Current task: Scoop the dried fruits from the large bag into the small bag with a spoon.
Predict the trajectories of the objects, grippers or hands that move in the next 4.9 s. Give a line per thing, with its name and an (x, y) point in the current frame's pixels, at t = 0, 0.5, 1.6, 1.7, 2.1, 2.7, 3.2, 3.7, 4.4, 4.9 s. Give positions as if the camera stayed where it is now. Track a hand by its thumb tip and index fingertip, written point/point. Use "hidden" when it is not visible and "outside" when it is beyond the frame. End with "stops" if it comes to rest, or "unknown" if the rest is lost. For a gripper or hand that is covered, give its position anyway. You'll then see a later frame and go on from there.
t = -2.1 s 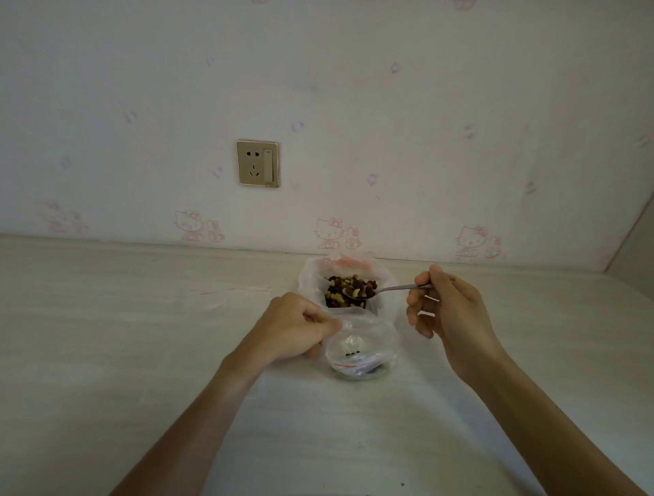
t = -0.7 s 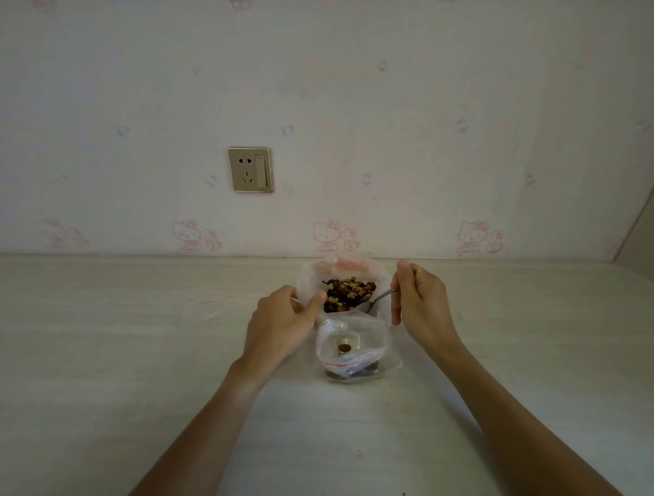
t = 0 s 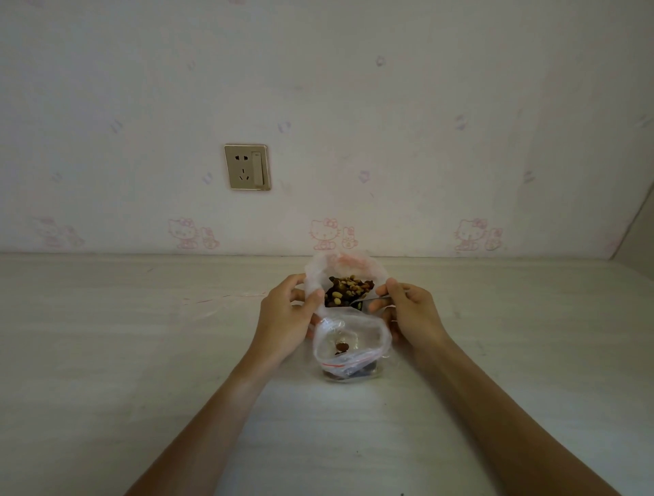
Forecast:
metal spoon: (370, 299) (377, 283) (400, 310) (395, 299) (379, 287) (368, 293) (372, 292) (383, 287) (396, 342) (384, 290)
left hand: (318, 288)/(316, 277) (309, 284)/(287, 290) (322, 311)/(312, 326) (312, 295)/(302, 311) (321, 268)/(298, 266) (307, 272)/(320, 276) (305, 275)/(312, 269) (317, 302)/(311, 314) (324, 322)/(323, 338) (312, 279)/(295, 294)
right hand: (391, 280)/(375, 296) (414, 267)/(395, 283) (453, 278)/(429, 309) (445, 270)/(423, 296) (408, 250)/(392, 281) (386, 274)/(372, 292) (405, 273)/(385, 289) (432, 260)/(410, 284) (422, 321)/(409, 351) (418, 264)/(399, 287)

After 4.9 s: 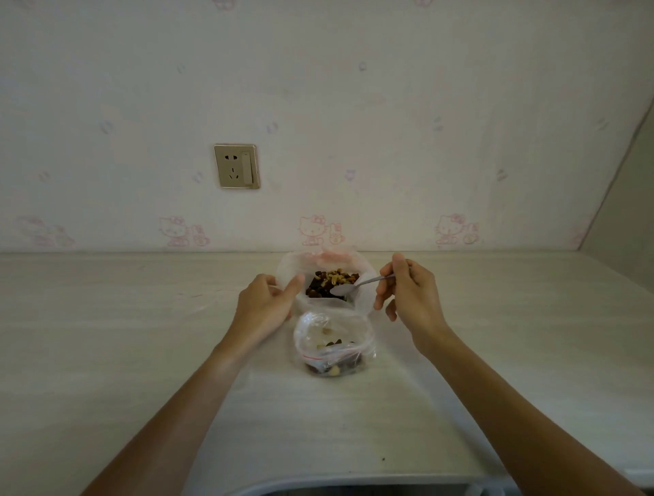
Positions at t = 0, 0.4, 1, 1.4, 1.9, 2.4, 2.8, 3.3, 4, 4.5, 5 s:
metal spoon: (368, 281) (364, 289) (357, 292) (357, 291) (363, 273) (381, 323) (384, 329) (375, 290) (365, 291) (355, 292) (351, 290)
left hand: (301, 272)/(284, 287) (310, 305)/(305, 292) (311, 287)/(309, 278) (302, 284)/(299, 276) (299, 286)/(286, 295) (309, 316)/(309, 329) (305, 314)/(302, 327) (286, 295)/(278, 301) (301, 288)/(289, 274) (308, 294)/(293, 272) (303, 281)/(294, 273)
right hand: (398, 256)/(381, 278) (385, 252)/(379, 285) (373, 274)/(358, 291) (383, 274)/(366, 288) (393, 254)/(376, 271) (404, 285)/(395, 319) (400, 302)/(398, 335) (403, 265)/(393, 287) (389, 266)/(378, 290) (377, 272)/(363, 288) (374, 278)/(362, 287)

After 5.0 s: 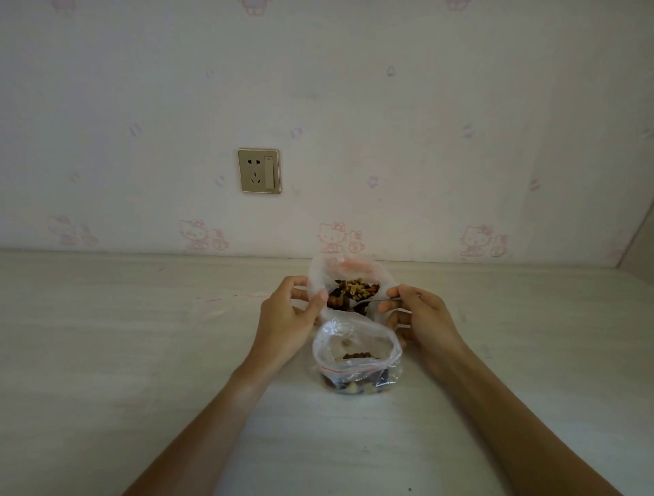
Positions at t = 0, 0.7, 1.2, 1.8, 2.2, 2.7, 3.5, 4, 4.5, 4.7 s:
metal spoon: (373, 301) (399, 328) (396, 327) (383, 289) (369, 294) (369, 294) (388, 290) (395, 332) (391, 299) (389, 291)
left hand: (324, 289)/(314, 281) (336, 328)/(330, 341) (327, 318)/(322, 338) (328, 268)/(317, 267) (304, 285)/(314, 275) (303, 283)/(315, 271) (319, 293)/(311, 296) (323, 323)/(330, 336) (306, 300)/(306, 322) (300, 282)/(284, 285)
right hand: (398, 289)/(385, 298) (436, 297)/(419, 321) (431, 300)/(411, 325) (406, 258)/(394, 283) (387, 274)/(374, 294) (390, 280)/(372, 292) (433, 272)/(412, 289) (427, 305)/(410, 336) (432, 276)/(410, 298) (424, 265)/(403, 285)

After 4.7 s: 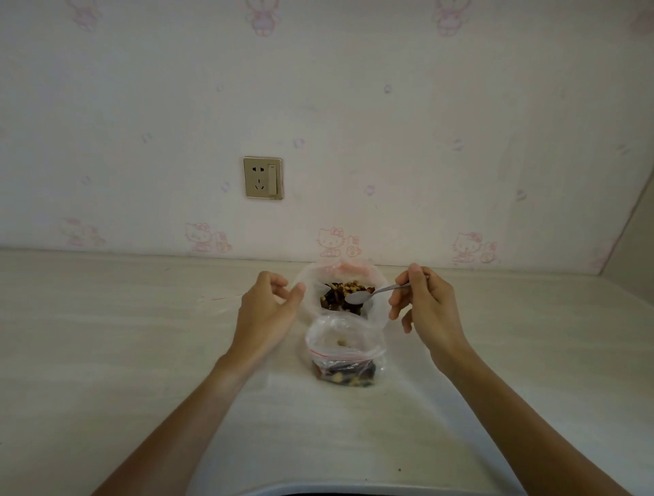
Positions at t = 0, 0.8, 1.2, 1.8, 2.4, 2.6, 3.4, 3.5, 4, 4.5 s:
metal spoon: (383, 290) (358, 302) (362, 302) (382, 294) (401, 343) (398, 344) (383, 299) (384, 302) (374, 306) (364, 307)
left hand: (300, 282)/(285, 285) (315, 293)/(308, 276) (306, 281)/(306, 277) (307, 293)/(303, 303) (320, 320)/(326, 333) (316, 318)/(321, 332) (312, 298)/(300, 304) (317, 303)/(305, 309) (313, 313)/(308, 306) (315, 299)/(317, 293)
right hand: (415, 266)/(396, 286) (375, 289)/(362, 302) (391, 287)/(374, 299) (417, 281)/(399, 294) (415, 329)/(410, 352) (413, 337)/(404, 352) (412, 277)/(395, 297) (407, 275)/(393, 299) (391, 286)/(379, 303) (384, 292)/(370, 306)

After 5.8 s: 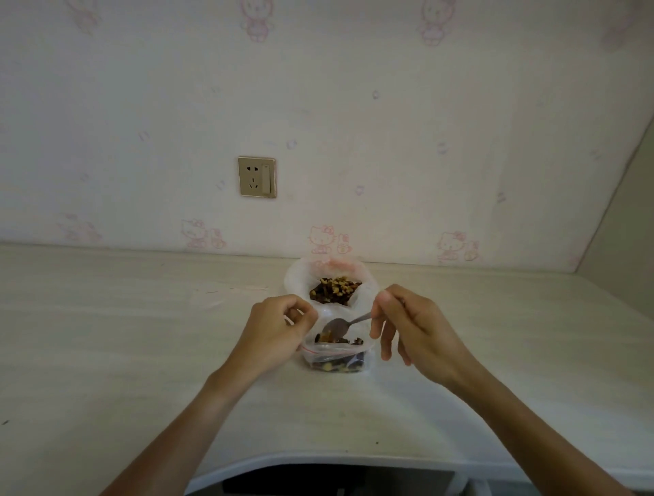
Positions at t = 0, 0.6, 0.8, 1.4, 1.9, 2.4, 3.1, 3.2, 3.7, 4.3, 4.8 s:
metal spoon: (361, 319) (369, 293) (369, 289) (359, 297) (346, 301) (360, 297) (373, 296) (374, 311) (378, 331) (378, 291) (360, 299)
left hand: (315, 310)/(316, 317) (311, 300)/(306, 313) (299, 286)/(284, 296) (313, 308)/(304, 302) (316, 302)/(318, 284) (306, 281)/(303, 278) (311, 305)/(309, 323) (313, 312)/(313, 324) (305, 315)/(310, 321) (296, 292)/(292, 300) (311, 297)/(295, 293)
right hand: (385, 293)/(375, 319) (400, 273)/(384, 296) (396, 268)/(380, 289) (378, 277)/(366, 296) (363, 287)/(352, 302) (383, 283)/(368, 296) (409, 275)/(392, 295) (409, 286)/(391, 309) (393, 329)/(386, 339) (413, 274)/(394, 294) (380, 275)/(368, 296)

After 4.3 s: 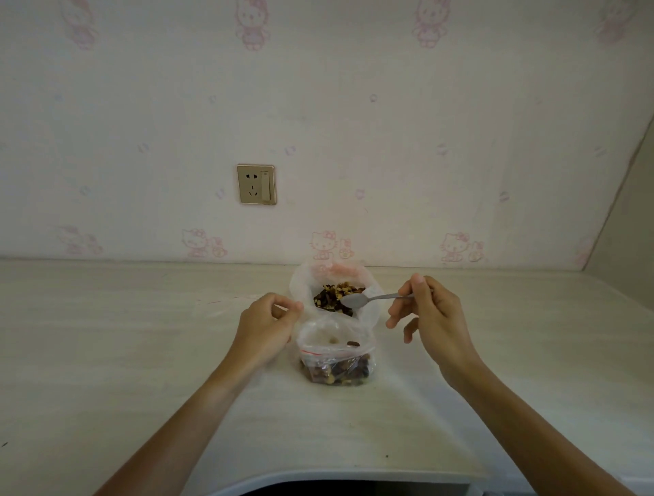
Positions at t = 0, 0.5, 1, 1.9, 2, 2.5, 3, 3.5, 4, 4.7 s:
metal spoon: (382, 297) (364, 304) (350, 303) (369, 297) (370, 294) (379, 315) (361, 332) (379, 295) (362, 305) (350, 302)
left hand: (298, 300)/(295, 308) (314, 304)/(298, 300) (312, 299)/(313, 296) (305, 286)/(289, 287) (303, 286)/(293, 292) (316, 319)/(313, 335) (315, 320)/(320, 327) (301, 291)/(289, 302) (322, 311)/(317, 300) (316, 295)/(321, 297)
right hand: (418, 278)/(398, 299) (384, 279)/(372, 301) (365, 294)/(353, 300) (402, 289)/(384, 296) (406, 284)/(387, 292) (414, 295)/(394, 311) (384, 330)/(367, 339) (406, 283)/(388, 292) (380, 288)/(364, 302) (369, 291)/(355, 301)

